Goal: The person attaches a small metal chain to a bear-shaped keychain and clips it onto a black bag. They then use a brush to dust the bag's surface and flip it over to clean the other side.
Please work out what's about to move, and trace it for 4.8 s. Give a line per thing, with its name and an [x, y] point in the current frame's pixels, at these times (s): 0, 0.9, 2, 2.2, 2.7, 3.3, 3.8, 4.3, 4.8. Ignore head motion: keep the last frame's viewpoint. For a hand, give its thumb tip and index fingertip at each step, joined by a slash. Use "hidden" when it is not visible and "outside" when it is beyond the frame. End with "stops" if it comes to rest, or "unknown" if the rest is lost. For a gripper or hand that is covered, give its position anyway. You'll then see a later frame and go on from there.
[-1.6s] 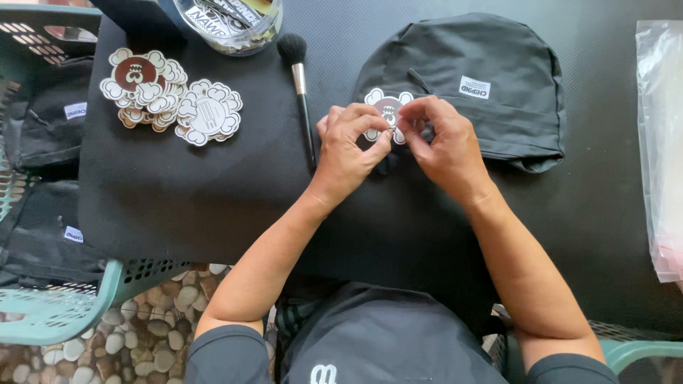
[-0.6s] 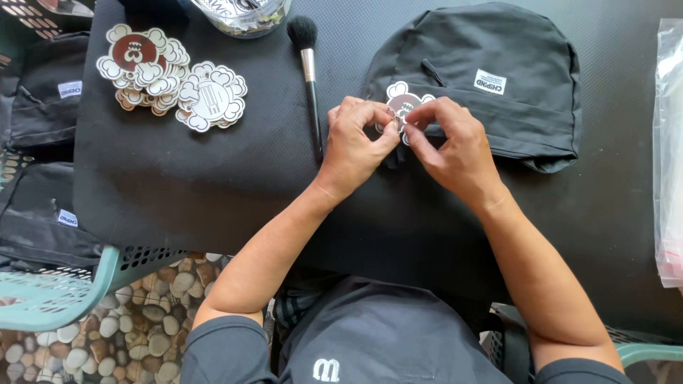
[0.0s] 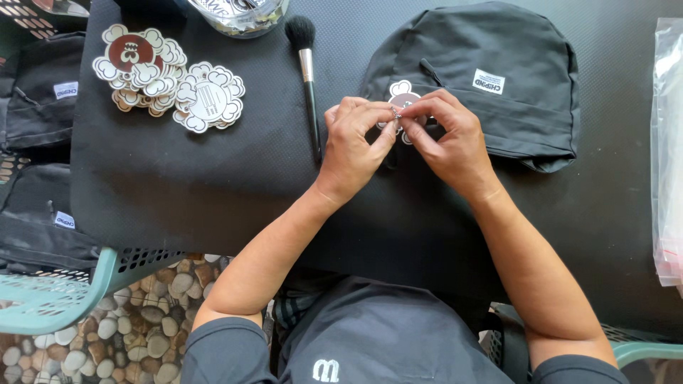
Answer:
left hand: [397, 123]/[399, 124] [397, 120]/[393, 117] [397, 120]/[394, 114] [398, 119]/[395, 112] [402, 116]/[399, 111] [397, 110]/[398, 110] stops

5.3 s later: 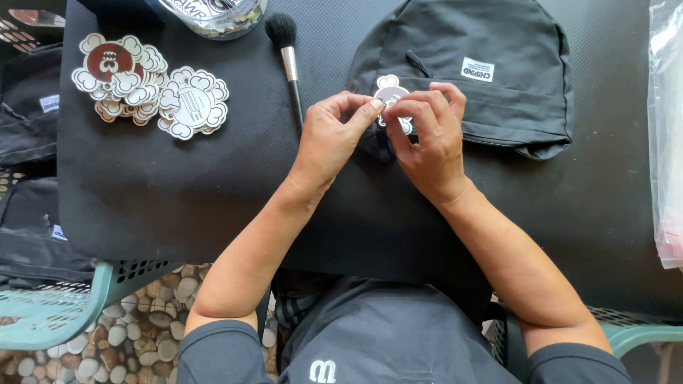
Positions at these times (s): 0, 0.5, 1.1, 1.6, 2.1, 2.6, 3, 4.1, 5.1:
brown and white cartoon keychain tag with chain: [393, 101] [392, 101] [392, 99] [391, 102] [392, 102] [392, 102] [402, 108] [406, 128] [408, 136]
left hand: [381, 101]/[381, 104] [381, 104]/[382, 104] [382, 112]/[385, 109] [382, 117]/[384, 110] [383, 116]/[386, 111] [387, 106]/[387, 110] [399, 102]/[391, 110] [402, 99]/[395, 105] [404, 100]/[400, 104]
right hand: [384, 110]/[389, 109] [384, 110]/[389, 108] [384, 112]/[389, 113] [383, 115]/[391, 113] [390, 114]/[396, 114] [392, 113]/[399, 111] [408, 114]/[411, 106] [419, 106]/[417, 100] [423, 107]/[423, 96]

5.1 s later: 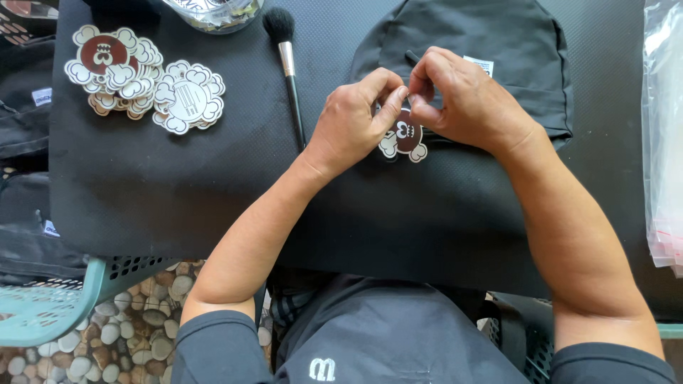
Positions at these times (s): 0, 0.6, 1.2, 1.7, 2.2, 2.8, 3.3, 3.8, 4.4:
brown and white cartoon keychain tag with chain: [404, 131] [395, 141] [399, 142] [394, 145] [394, 146] [403, 135] [404, 80] stops
left hand: [401, 95]/[397, 99] [404, 92]/[398, 96] [397, 113]/[394, 112] [397, 110]/[396, 106] [398, 107]/[398, 103] [390, 107]/[388, 104] [377, 127]/[371, 111] [376, 138]/[365, 112] [310, 103]/[291, 69]
right hand: [420, 102]/[421, 92] [413, 98]/[416, 89] [414, 102]/[414, 96] [415, 103]/[413, 98] [414, 102]/[414, 98] [405, 143]/[403, 108] [426, 42]/outside [412, 86]/[420, 49] [422, 94]/[427, 58]

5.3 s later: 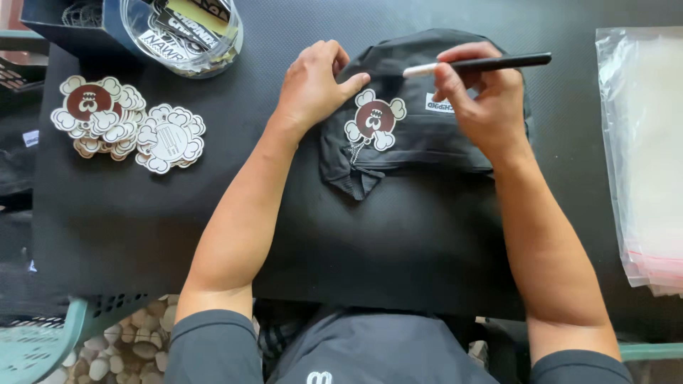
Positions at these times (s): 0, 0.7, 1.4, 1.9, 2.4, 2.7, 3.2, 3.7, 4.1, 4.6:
black makeup brush: [461, 67] [446, 65] [448, 69] [454, 70] [547, 40] [526, 62] [570, 51] [529, 55] [474, 101] [525, 85]
left hand: [366, 78]/[343, 73] [354, 91]/[321, 74] [344, 90]/[334, 98] [346, 87]/[333, 96] [346, 82]/[333, 90] [346, 83]/[334, 90] [345, 83]/[332, 91] [345, 84]/[331, 93] [374, 104]/[334, 77] [364, 112]/[333, 67]
right hand: [438, 66]/[442, 64] [431, 63]/[435, 53] [435, 60]/[444, 57] [438, 60]/[441, 63] [528, 25]/[532, 31] [503, 54]/[506, 60] [561, 38]/[551, 48] [525, 41]/[525, 48] [444, 103]/[445, 100] [518, 55]/[544, 87]

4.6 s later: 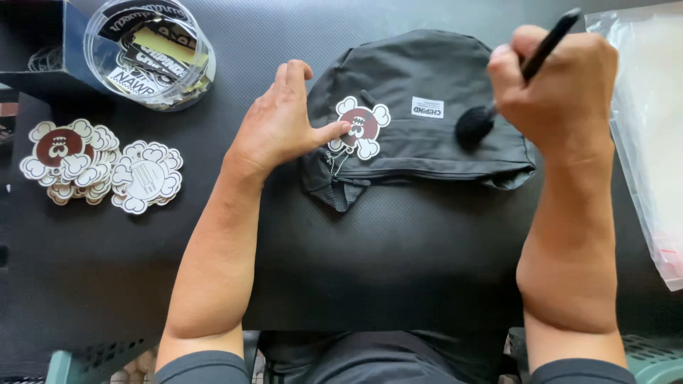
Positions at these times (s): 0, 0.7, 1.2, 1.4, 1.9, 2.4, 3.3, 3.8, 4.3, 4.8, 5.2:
black zippered bag: [417, 114] [417, 114] [417, 114] [417, 114] [417, 114] [417, 114] [417, 114] [417, 114] [423, 117] [457, 135] [401, 150]
black makeup brush: [516, 81] [437, 85] [401, 121] [436, 109] [618, 112] [491, 129] [484, 117] [465, 172] [369, 141] [438, 114] [485, 96]
left hand: [348, 128]/[310, 85] [344, 123]/[316, 86] [323, 104]/[309, 78] [344, 107]/[315, 81] [341, 116]/[319, 83] [341, 116]/[320, 79] [321, 100]/[313, 84] [322, 101]/[314, 88] [323, 84]/[330, 70] [282, 38]/[311, 49] [348, 112]/[337, 76]
right hand: [504, 51]/[537, 81] [410, 71]/[422, 72] [371, 120]/[380, 114] [404, 88]/[414, 102] [616, 77]/[622, 108] [482, 118]/[471, 119] [478, 102]/[466, 100] [447, 193]/[448, 168] [377, 169]/[360, 152] outside [431, 83]/[450, 54]

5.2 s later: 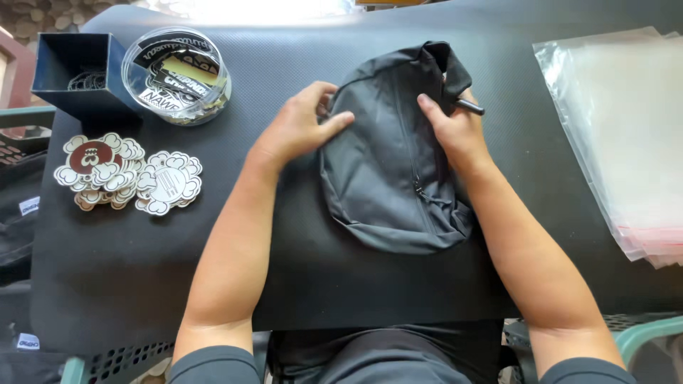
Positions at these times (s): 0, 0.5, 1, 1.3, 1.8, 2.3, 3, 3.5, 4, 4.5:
black makeup brush: [461, 103] [522, 70] [461, 98] [462, 91] [487, 85] [414, 137] [437, 172] [453, 132] [493, 101] [434, 110]
left hand: [349, 120]/[338, 91] [351, 117]/[340, 97] [347, 111]/[340, 99] [349, 111]/[342, 98] [348, 108]/[341, 95] [340, 94]/[341, 98] [338, 83]/[325, 108] [343, 89]/[342, 97] [349, 101]/[341, 92] [339, 87]/[334, 104]
right hand: [416, 95]/[430, 72] [551, 57]/[521, 55] [457, 87]/[454, 95] [462, 92]/[460, 87] [498, 76]/[500, 62] [420, 146]/[401, 132] [435, 156]/[424, 172] [457, 119]/[442, 130] [503, 86]/[486, 95] [441, 119]/[435, 103]

